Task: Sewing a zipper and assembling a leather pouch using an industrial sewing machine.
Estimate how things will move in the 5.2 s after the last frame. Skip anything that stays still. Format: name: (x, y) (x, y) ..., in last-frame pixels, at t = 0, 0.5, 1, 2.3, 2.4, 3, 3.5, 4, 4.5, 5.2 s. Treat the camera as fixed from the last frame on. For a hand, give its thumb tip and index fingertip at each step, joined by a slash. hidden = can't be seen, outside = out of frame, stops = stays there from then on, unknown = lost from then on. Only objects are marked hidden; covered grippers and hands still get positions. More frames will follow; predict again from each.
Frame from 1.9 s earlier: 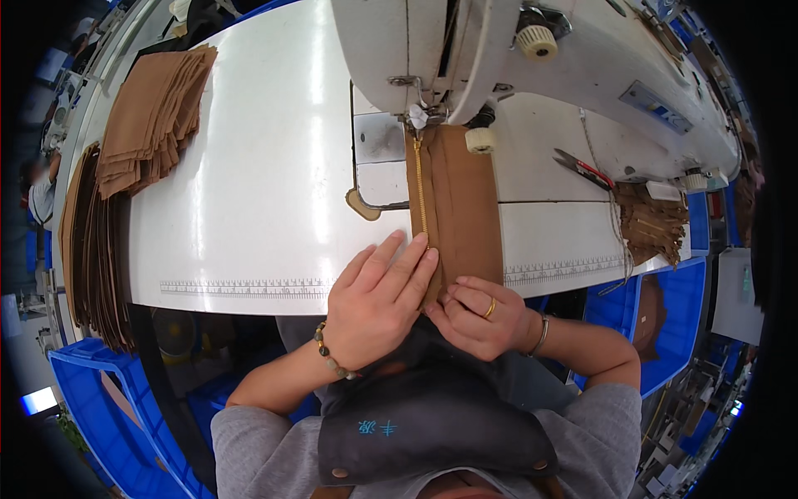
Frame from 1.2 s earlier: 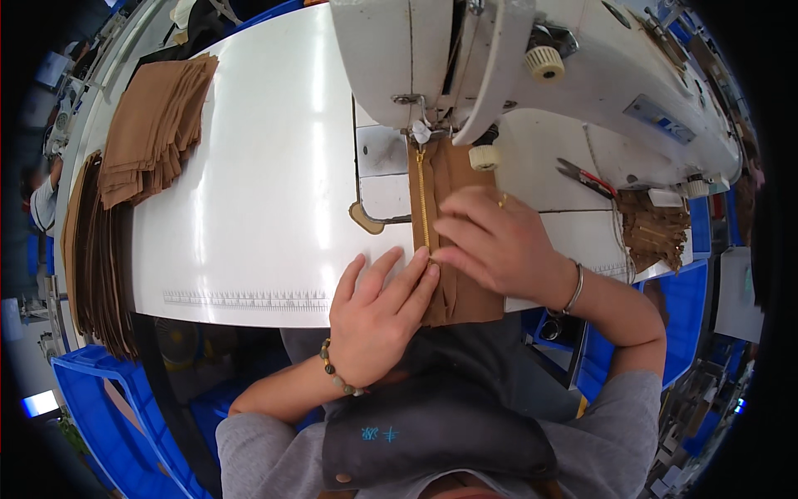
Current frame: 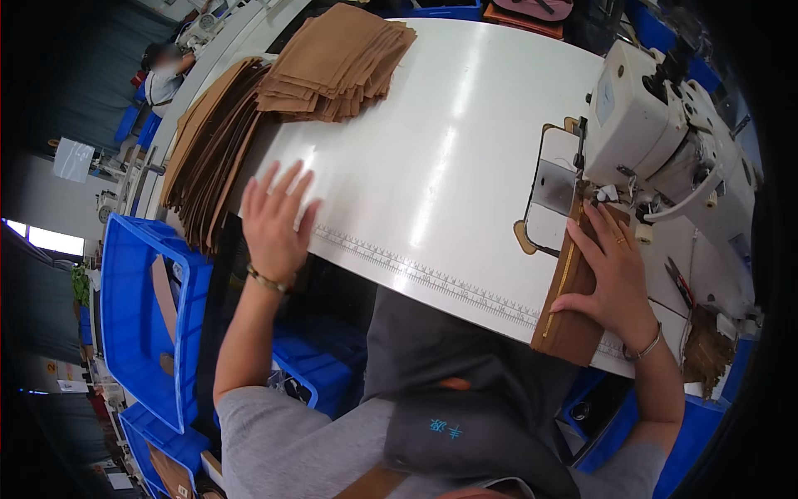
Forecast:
brown fabric lining with gold zipper: (583, 284) (582, 283) (583, 283) (581, 282) (581, 285) (577, 281) (578, 345) (584, 346) stops
brown leather panel with zipper slot: hidden (201, 117) (202, 117) (193, 140) (192, 139) (275, 172) (526, 322) (510, 307) (510, 312) (513, 293)
left hand: (311, 207)/(304, 182) (193, 155)/(177, 150) (178, 174)/(175, 152) (196, 172)/(188, 165) (190, 171)/(184, 161) (258, 221)/(289, 166) (489, 406)/(558, 364) (541, 276)/(563, 220) (541, 252)/(570, 215) (552, 220)/(569, 193)
right hand: (550, 310)/(573, 223) (552, 310)/(575, 223) (554, 313)/(577, 225) (555, 296)/(576, 223) (554, 296)/(575, 224) (546, 297)/(568, 223) (557, 282)/(572, 220) (570, 272)/(569, 235) stops

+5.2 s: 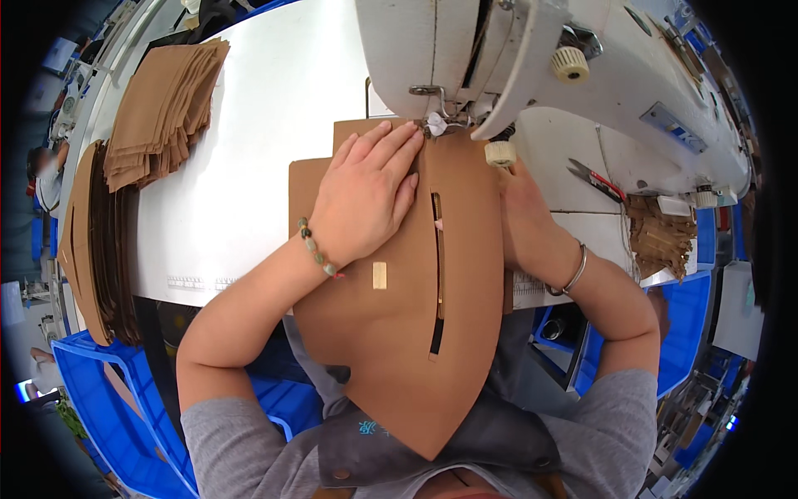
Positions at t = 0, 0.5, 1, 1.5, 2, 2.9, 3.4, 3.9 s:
brown fabric lining with gold zipper: (507, 289) (436, 241) (438, 239) (438, 239) (439, 241) (438, 237) stops
brown leather panel with zipper slot: (401, 264) (400, 229) stops
left hand: (409, 175)/(418, 138) (402, 143)/(398, 126) (412, 190)/(416, 147) (410, 193)/(420, 155) (412, 190)/(422, 154) (411, 194)/(423, 156) (412, 194)/(421, 156) (419, 192)/(422, 156)

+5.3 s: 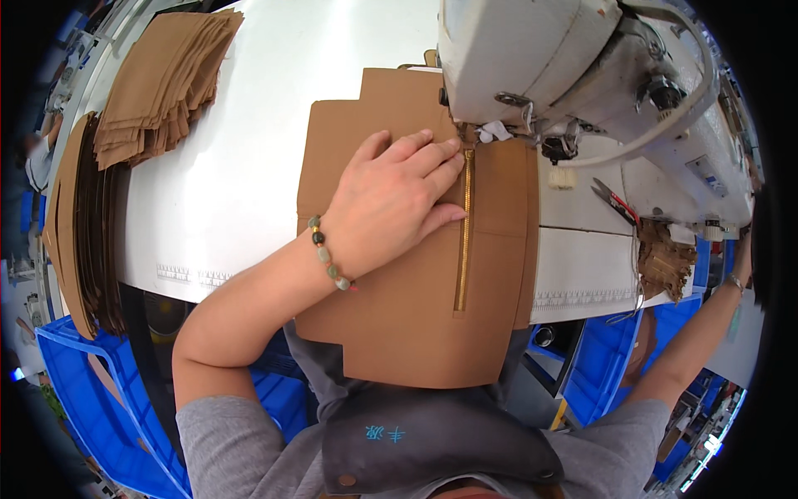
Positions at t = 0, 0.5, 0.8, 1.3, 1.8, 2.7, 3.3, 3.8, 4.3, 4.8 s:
left hand: (455, 212)/(458, 156) (456, 212)/(455, 156) (459, 221)/(454, 155) (454, 221)/(453, 155) (455, 217)/(451, 152) (453, 233)/(446, 162) (448, 229)/(453, 167) (453, 217)/(456, 154) (453, 208)/(457, 148) (436, 263)/(435, 182)

